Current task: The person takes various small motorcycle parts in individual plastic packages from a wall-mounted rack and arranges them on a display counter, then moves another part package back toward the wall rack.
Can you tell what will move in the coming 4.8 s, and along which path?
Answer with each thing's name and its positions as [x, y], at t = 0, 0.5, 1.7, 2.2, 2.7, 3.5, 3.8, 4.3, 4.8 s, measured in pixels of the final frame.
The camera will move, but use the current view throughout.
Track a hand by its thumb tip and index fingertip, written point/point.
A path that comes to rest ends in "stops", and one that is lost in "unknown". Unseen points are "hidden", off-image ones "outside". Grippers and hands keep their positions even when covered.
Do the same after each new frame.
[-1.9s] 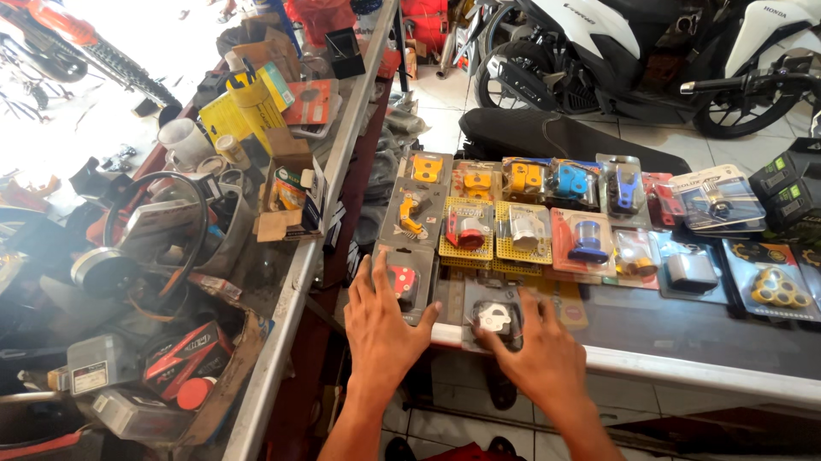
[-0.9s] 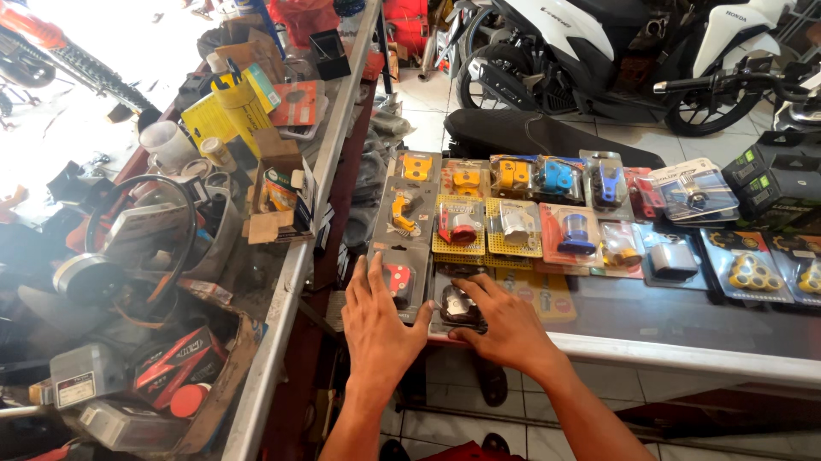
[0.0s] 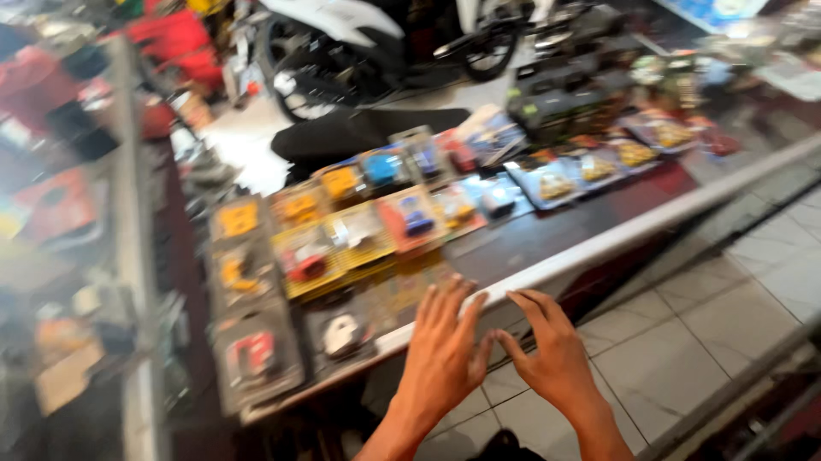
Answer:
left hand: [489, 336]/[483, 292] [704, 305]/[723, 270] outside outside outside outside outside outside outside
right hand: [498, 334]/[512, 292] [709, 320]/[736, 294] outside outside outside outside outside outside outside

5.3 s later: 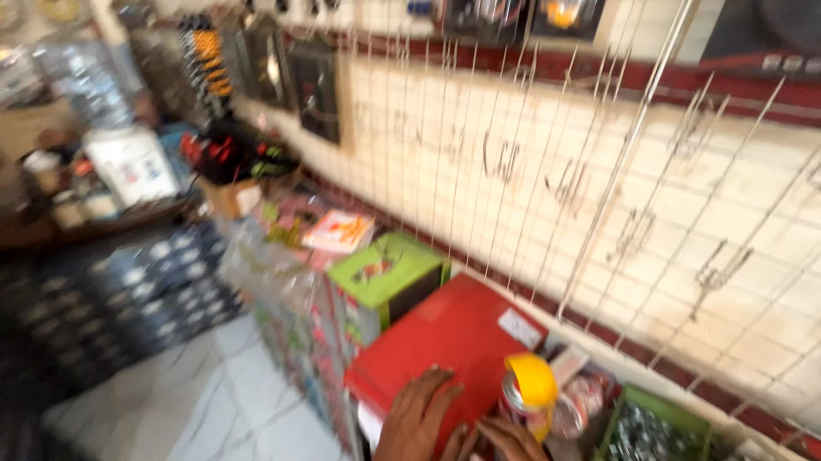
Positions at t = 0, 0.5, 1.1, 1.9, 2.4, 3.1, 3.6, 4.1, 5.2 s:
black blister pack with yellow and silver part: [563, 10] [563, 10] [563, 10] outside outside outside outside outside [443, 214]
left hand: [457, 430]/[455, 389] [452, 326]/[454, 297] [521, 142]/[537, 107] outside outside outside outside outside [449, 249]/[454, 226]
right hand: [479, 448]/[479, 422] [530, 380]/[523, 361] [659, 136]/[684, 104] outside outside outside outside outside [459, 253]/[482, 214]

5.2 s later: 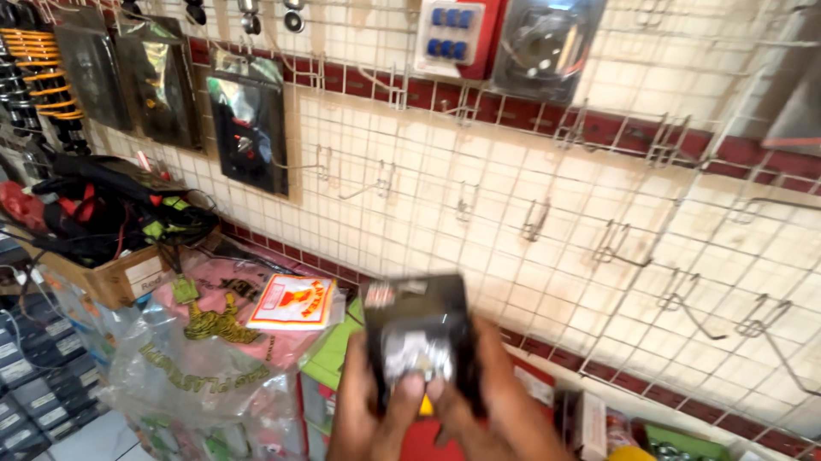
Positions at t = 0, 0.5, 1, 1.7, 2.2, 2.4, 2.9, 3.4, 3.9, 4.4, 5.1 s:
black blister pack with yellow and silver part: [419, 350] outside outside hidden hidden hidden hidden hidden hidden hidden hidden
left hand: [414, 376]/[402, 328] outside outside unknown
right hand: [434, 382]/[448, 308] outside outside unknown

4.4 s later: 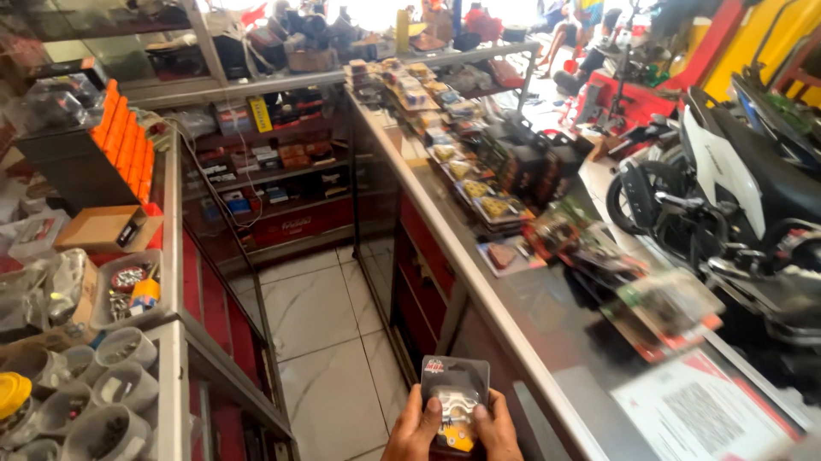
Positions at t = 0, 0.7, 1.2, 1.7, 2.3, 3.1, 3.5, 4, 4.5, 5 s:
black blister pack with yellow and silver part: [453, 405] [354, 307] [341, 227] [343, 182] [323, 136] [296, 133] [312, 105] [337, 79] [346, 74] [341, 55]
left hand: [433, 396]/[439, 384] [333, 294]/[348, 294] [327, 220]/[328, 227] [328, 171]/[334, 181] [309, 123]/[319, 137] [289, 135]/[288, 140] [306, 112]/[302, 105] [326, 63]/[330, 74] [328, 61]/[342, 47] [321, 56]/[345, 29]
right hand: [477, 401]/[473, 386] [375, 297]/[369, 299] [354, 214]/[348, 210] [356, 170]/[349, 171] [335, 129]/[332, 130] [304, 116]/[302, 118] [317, 98]/[315, 99] [348, 78]/[350, 81] [362, 83]/[369, 89] [350, 59]/[362, 69]

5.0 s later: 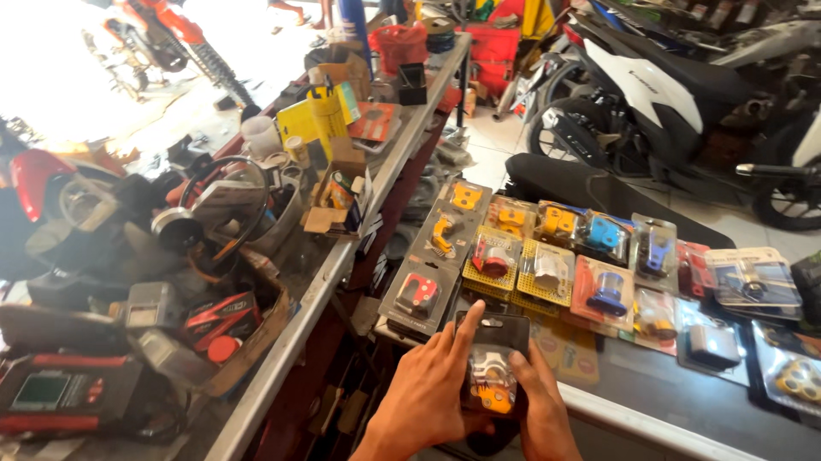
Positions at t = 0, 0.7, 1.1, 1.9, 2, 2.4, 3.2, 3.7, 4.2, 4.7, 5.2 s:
black blister pack with yellow and silver part: [495, 366] [511, 399] [510, 361] [492, 331] [493, 329] [491, 329] [494, 323] [494, 323] [487, 325] stops
left hand: [489, 434]/[470, 303] [498, 434]/[500, 333] [490, 408]/[475, 309] [483, 382]/[487, 352] [482, 380]/[486, 351] [483, 376]/[484, 349] [444, 321]/[437, 288] [441, 317]/[435, 289] [439, 314]/[430, 292] [442, 317]/[433, 292] [546, 361]/[559, 333]
right hand: [520, 356]/[510, 333] [543, 386]/[536, 369] [539, 353]/[522, 352] [520, 321]/[513, 315] [519, 321]/[513, 314] [520, 321]/[520, 309] [480, 357]/[484, 314] [480, 358]/[484, 313] [475, 359]/[481, 314] [478, 362]/[487, 316] [554, 390]/[578, 346]

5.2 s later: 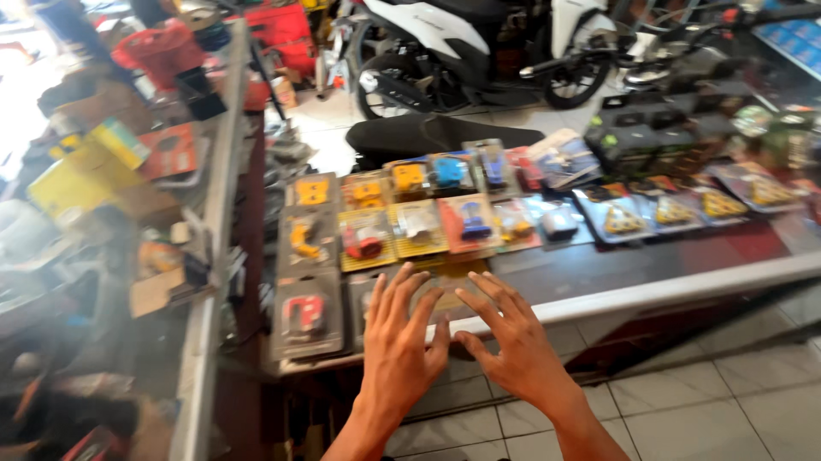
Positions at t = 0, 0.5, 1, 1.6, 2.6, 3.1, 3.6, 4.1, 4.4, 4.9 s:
left hand: [441, 320]/[439, 290] [651, 339]/[662, 305] outside outside outside outside outside outside outside outside
right hand: [461, 338]/[460, 290] [657, 350]/[669, 305] outside outside outside outside outside outside outside outside

